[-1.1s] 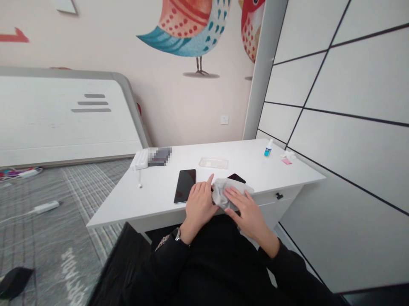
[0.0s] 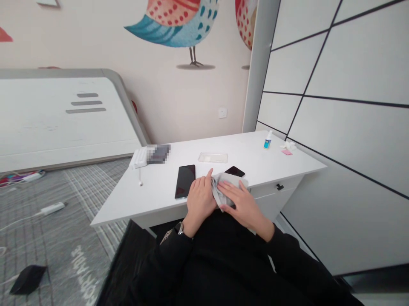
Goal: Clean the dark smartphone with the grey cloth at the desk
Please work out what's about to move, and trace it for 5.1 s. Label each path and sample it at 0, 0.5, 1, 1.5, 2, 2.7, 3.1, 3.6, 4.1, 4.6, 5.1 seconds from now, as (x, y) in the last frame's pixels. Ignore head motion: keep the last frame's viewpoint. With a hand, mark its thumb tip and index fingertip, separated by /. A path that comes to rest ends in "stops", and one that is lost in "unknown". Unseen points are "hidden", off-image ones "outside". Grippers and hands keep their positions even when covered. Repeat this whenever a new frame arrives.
grey cloth: (228, 188) (226, 184) (227, 180) (228, 178) (230, 177) (228, 182) (226, 186) (228, 182) (226, 184) (233, 174) (236, 175)
dark smartphone: (231, 175) (231, 175) (232, 174) (223, 184) (221, 185) (229, 178) (232, 175) (233, 175) (232, 175) (224, 182) (224, 183)
left hand: (215, 189)/(212, 170) (217, 191)/(213, 171) (217, 190)/(212, 170) (221, 190)/(213, 170) (220, 190)/(213, 170) (224, 193)/(214, 170) (220, 193)/(214, 170) (222, 193)/(214, 171) stops
right hand: (219, 205)/(218, 185) (211, 204)/(211, 183) (213, 199)/(215, 179) (214, 195)/(217, 176) (217, 193)/(220, 176) (221, 193)/(219, 179) (216, 202)/(214, 184) (217, 201)/(218, 180) (217, 200)/(215, 181) (220, 188)/(220, 173) (223, 192)/(226, 173)

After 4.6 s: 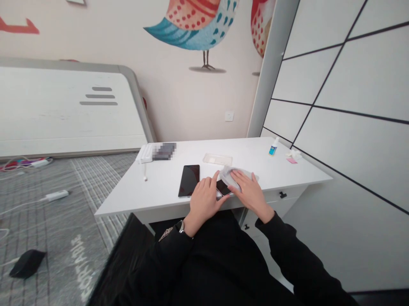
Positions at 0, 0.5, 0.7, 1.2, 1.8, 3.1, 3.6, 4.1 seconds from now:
grey cloth: (238, 178) (241, 179) (232, 189) (237, 177) (228, 189) (238, 178) (232, 181) (231, 184)
dark smartphone: (228, 184) (228, 185) (237, 178) (228, 185) (235, 179) (228, 185) (229, 184) (235, 177)
right hand: (224, 190)/(225, 175) (227, 194)/(231, 176) (224, 205)/(224, 183) (226, 193)/(228, 176) (217, 206)/(216, 185) (226, 191)/(227, 177) (219, 197)/(222, 177) (223, 198)/(221, 180)

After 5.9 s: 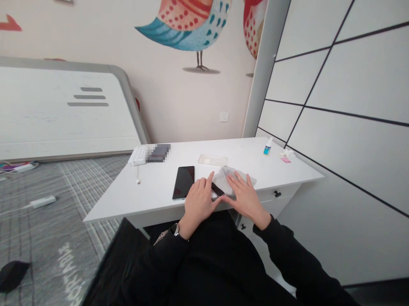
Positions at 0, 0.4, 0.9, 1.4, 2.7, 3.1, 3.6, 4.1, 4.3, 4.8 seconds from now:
grey cloth: (233, 180) (232, 182) (227, 188) (231, 179) (238, 178) (236, 178) (225, 175) (231, 174) (218, 181) (227, 178)
dark smartphone: (222, 186) (222, 187) (230, 178) (222, 186) (224, 184) (222, 182) (217, 183) (220, 180) (219, 182) (216, 187)
left hand: (221, 194)/(214, 173) (222, 194)/(214, 173) (220, 194)/(213, 173) (221, 194)/(213, 173) (224, 193)/(213, 181) (221, 193)/(214, 179) (214, 191)/(213, 188) (215, 190)/(214, 192) (213, 194)/(213, 193) (214, 191)/(213, 194)
right hand: (219, 201)/(222, 178) (219, 205)/(221, 181) (216, 208)/(216, 185) (222, 192)/(225, 176) (230, 189)/(234, 173) (226, 190)/(232, 170) (215, 189)/(220, 166) (217, 185)/(220, 166) (209, 200)/(209, 175) (217, 190)/(217, 170)

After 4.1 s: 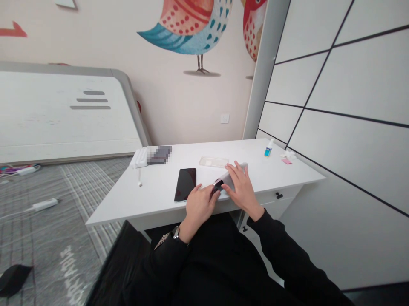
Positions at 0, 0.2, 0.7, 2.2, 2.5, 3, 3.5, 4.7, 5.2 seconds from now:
grey cloth: (232, 176) (220, 184) (229, 180) (230, 175) (231, 175) (232, 174) (233, 177) (222, 182) (224, 182)
dark smartphone: (221, 183) (220, 185) (218, 189) (220, 183) (222, 181) (221, 180) (221, 179) (214, 187) (215, 188)
left hand: (216, 192)/(215, 194) (214, 197)/(214, 195) (215, 193)/(214, 196) (216, 192)/(213, 195) (216, 192)/(212, 195) (212, 187)/(212, 189) (212, 185)/(211, 192) (215, 189)/(209, 194) (214, 190)/(209, 192)
right hand: (219, 188)/(222, 168) (211, 203)/(210, 178) (218, 192)/(219, 173) (228, 185)/(223, 167) (230, 180)/(222, 166) (226, 186)/(226, 163) (228, 186)/(226, 165) (213, 202)/(213, 173) (215, 195)/(216, 172)

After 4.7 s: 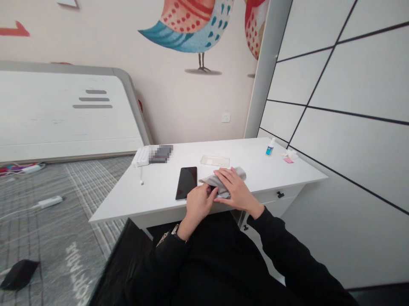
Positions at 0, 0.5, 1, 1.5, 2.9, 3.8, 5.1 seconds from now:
grey cloth: (224, 181) (226, 182) (222, 179) (223, 181) (222, 179) (235, 176) (224, 178)
dark smartphone: (215, 186) (217, 187) (216, 187) (221, 182) (229, 178) (223, 180) (217, 186)
right hand: (214, 200)/(214, 172) (216, 194)/(218, 171) (213, 192)/(215, 173) (213, 191)/(216, 172) (207, 196)/(210, 173) (225, 178)/(228, 167) (213, 190)/(214, 174)

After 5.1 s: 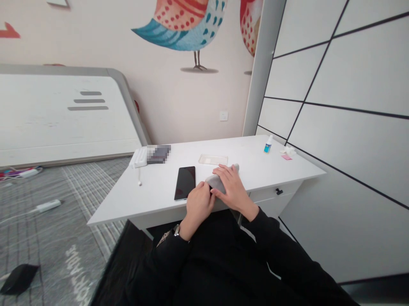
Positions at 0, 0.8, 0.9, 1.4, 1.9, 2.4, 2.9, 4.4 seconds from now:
grey cloth: (222, 177) (230, 173) (231, 173) (231, 175) (231, 174) (231, 174) stops
right hand: (211, 189)/(212, 173) (219, 178)/(222, 165) (218, 179)/(222, 166) (218, 179)/(222, 166) (219, 176)/(221, 165) (218, 177)/(220, 165) stops

